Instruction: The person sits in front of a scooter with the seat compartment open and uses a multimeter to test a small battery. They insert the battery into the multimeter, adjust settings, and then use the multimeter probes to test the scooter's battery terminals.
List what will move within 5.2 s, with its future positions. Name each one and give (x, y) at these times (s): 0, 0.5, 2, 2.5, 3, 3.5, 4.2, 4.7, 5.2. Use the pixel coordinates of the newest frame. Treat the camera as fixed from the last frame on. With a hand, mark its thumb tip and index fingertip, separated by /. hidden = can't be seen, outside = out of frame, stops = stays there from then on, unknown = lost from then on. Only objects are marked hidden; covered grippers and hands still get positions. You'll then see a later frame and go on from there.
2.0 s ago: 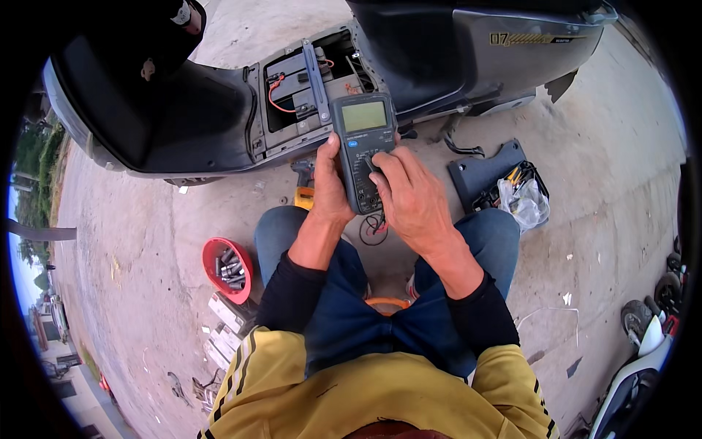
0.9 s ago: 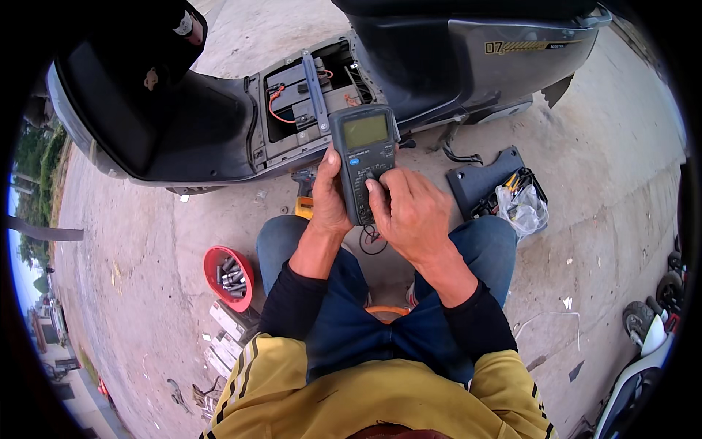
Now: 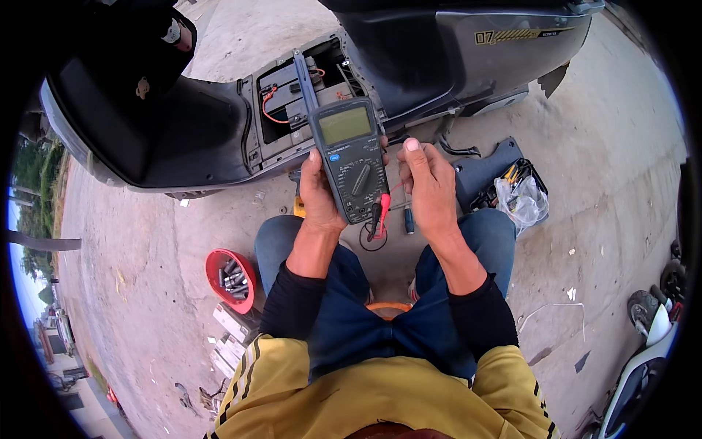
dark gray digital multimeter: (352, 160) (364, 166) (373, 172) (379, 176) (381, 184) (374, 183) (376, 180) (401, 209) (388, 246)
black 9V battery: hidden hidden hidden hidden hidden hidden hidden (397, 173) (373, 226)
left hand: (307, 146)/(362, 127) (324, 147)/(372, 134) (351, 151)/(372, 134) (348, 153)/(374, 140) (363, 158)/(379, 143) (350, 155)/(374, 147) (359, 150)/(369, 139) (396, 208)/(373, 165) (376, 240)/(353, 209)
right hand: (405, 140)/(398, 159) (424, 129)/(422, 119) (384, 150)/(394, 126) (375, 156)/(406, 121) (391, 145)/(394, 126) (394, 141)/(388, 123) (385, 151)/(397, 120) (443, 159)/(397, 136) (424, 213)/(378, 174)

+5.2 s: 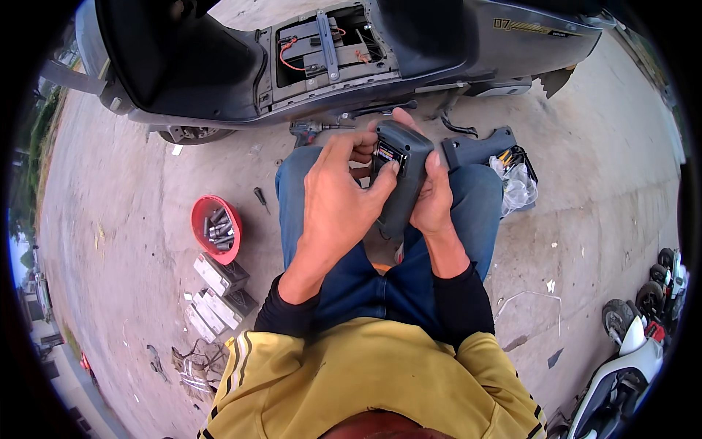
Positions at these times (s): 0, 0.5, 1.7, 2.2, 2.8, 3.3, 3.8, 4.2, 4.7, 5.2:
dark gray digital multimeter: (400, 178) (397, 185) (383, 194) (384, 191) (381, 194) (388, 225) stops
black 9V battery: (389, 155) (390, 159) (343, 175) (329, 207) (337, 217) (332, 220) (353, 202) (357, 192) (366, 195) (371, 197)
left hand: (392, 169)/(372, 137) (391, 174)/(374, 145) (323, 168)/(340, 157) (333, 214)/(324, 188) (359, 204)/(359, 196) (358, 204)/(353, 197) (344, 181)/(360, 183) (357, 192)/(359, 177) (372, 202)/(370, 181) (376, 214)/(373, 185)
right hand: (440, 147)/(397, 113) (435, 143)/(392, 118) (416, 149)/(367, 131) (422, 170)/(368, 135) (415, 179)/(361, 141) (416, 168)/(362, 160) (405, 181)/(409, 161) (397, 188)/(402, 163) (387, 197)/(385, 187) (393, 196)/(391, 190)

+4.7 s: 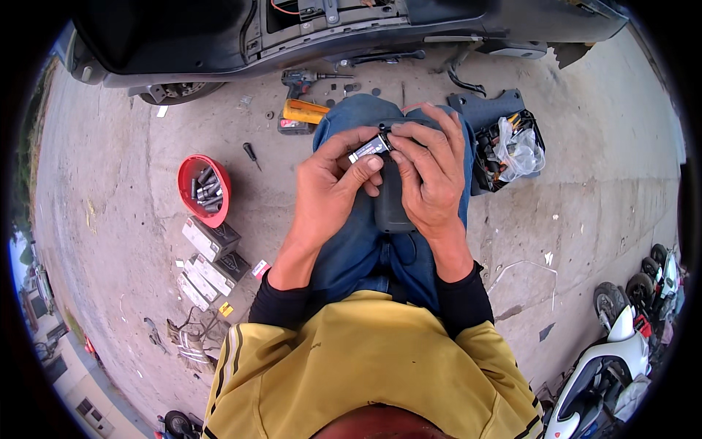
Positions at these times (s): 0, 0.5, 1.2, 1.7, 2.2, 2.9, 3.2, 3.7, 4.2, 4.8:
dark gray digital multimeter: (394, 184) (394, 184) (394, 184) (394, 184) (394, 184) (394, 184) (394, 184) (404, 176) (376, 175) (353, 171)
black 9V battery: (370, 149) (375, 151) (377, 152) (383, 160) (381, 161) (382, 147) (377, 142) (397, 144) (351, 156) hidden
left hand: (378, 157)/(374, 133) (381, 171)/(378, 138) (385, 169)/(380, 131) (391, 176)/(388, 136) (389, 176)/(390, 139) (388, 156)/(380, 131) (386, 155)/(382, 125) (398, 168)/(397, 126) (399, 179)/(356, 110) (324, 168)/(343, 94)
right hand: (395, 152)/(393, 141) (401, 151)/(400, 145) (403, 149)/(404, 138) (396, 161)/(399, 142) (398, 162)/(401, 147) (409, 152)/(414, 140) (437, 140)/(453, 115) (428, 153)/(439, 125) (436, 176)/(416, 138) (413, 147)/(442, 107)

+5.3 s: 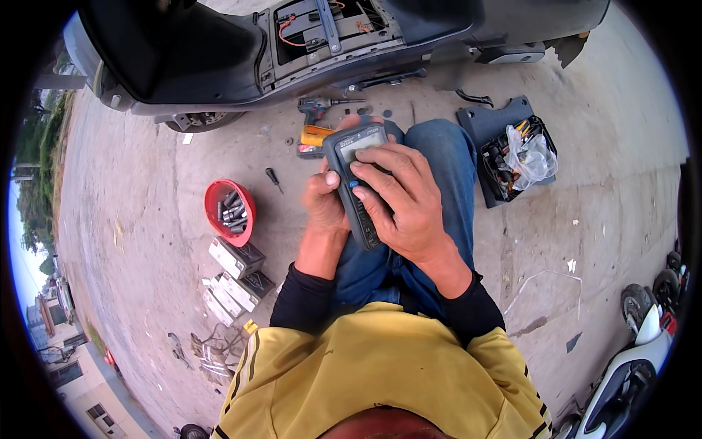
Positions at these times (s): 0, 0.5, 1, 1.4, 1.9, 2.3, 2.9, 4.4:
dark gray digital multimeter: (358, 181) (359, 182) (368, 171) stops
left hand: (331, 177)/(358, 117) (327, 155)/(360, 111) (326, 140)/(369, 101) (329, 143)/(373, 103) stops
right hand: (362, 187)/(363, 163) (391, 189)/(395, 162) (373, 211)/(395, 186) (378, 208)/(383, 185) (380, 211)/(379, 187) (387, 213)/(373, 191) (385, 215)/(375, 195) (373, 194)/(391, 204)

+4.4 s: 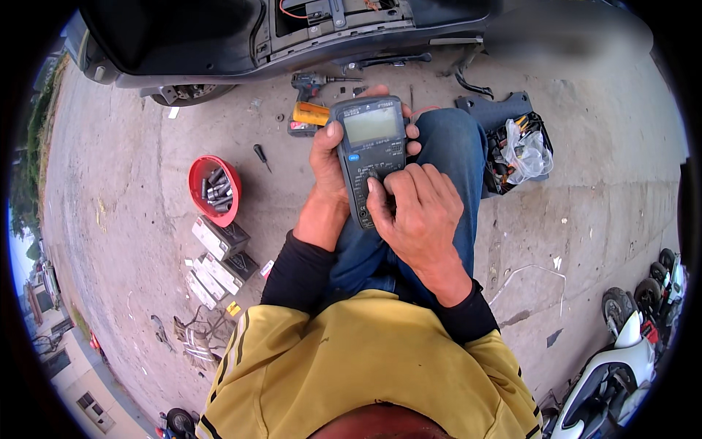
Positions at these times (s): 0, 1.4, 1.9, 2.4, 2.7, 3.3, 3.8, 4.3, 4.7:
dark gray digital multimeter: (372, 159) (430, 151) (426, 153) (423, 153) (424, 152) (426, 152) (426, 154) (430, 154) (422, 150)
black 9V battery: hidden (395, 111) (401, 106) (406, 101) (407, 96) (410, 105) (423, 103) (434, 110) (419, 104)
left hand: (332, 125)/(383, 86) (398, 126)/(389, 92) (398, 121)/(388, 90) (399, 116)/(387, 85) (396, 115)/(387, 84) (395, 122)/(390, 94) (418, 122)/(412, 87) (430, 124)/(426, 90) (427, 117)/(409, 91)
right hand: (375, 180)/(395, 192) (465, 136)/(418, 117) (459, 135)/(414, 120) (456, 133)/(410, 119) (457, 134)/(410, 120) (460, 133)/(413, 120) (456, 132)/(415, 113) (453, 133)/(415, 112) (441, 127)/(411, 117)

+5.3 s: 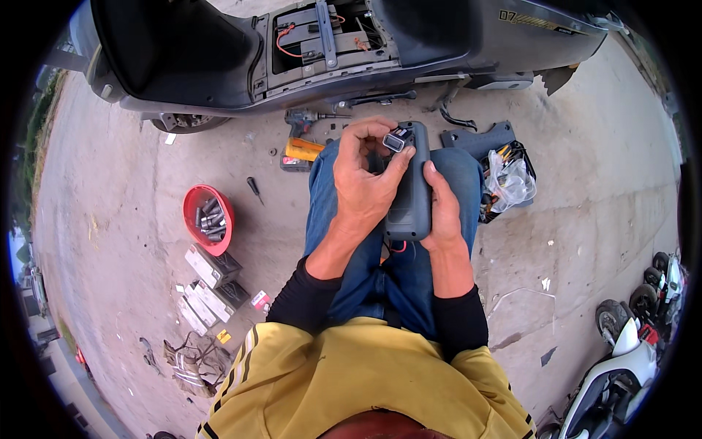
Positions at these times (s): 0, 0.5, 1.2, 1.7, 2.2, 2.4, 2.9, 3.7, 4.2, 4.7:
dark gray digital multimeter: (408, 184) (406, 179) (383, 145) (388, 140) stops
black 9V battery: (397, 139) (393, 137) (376, 98) (382, 97) stops
left hand: (409, 151)/(384, 130) (403, 146)/(381, 126) (382, 106)/(368, 89) (388, 106)/(378, 88) stops
right hand: (428, 161)/(402, 155) (422, 152)/(397, 150) (398, 114)/(373, 117) (404, 113)/(380, 116) stops

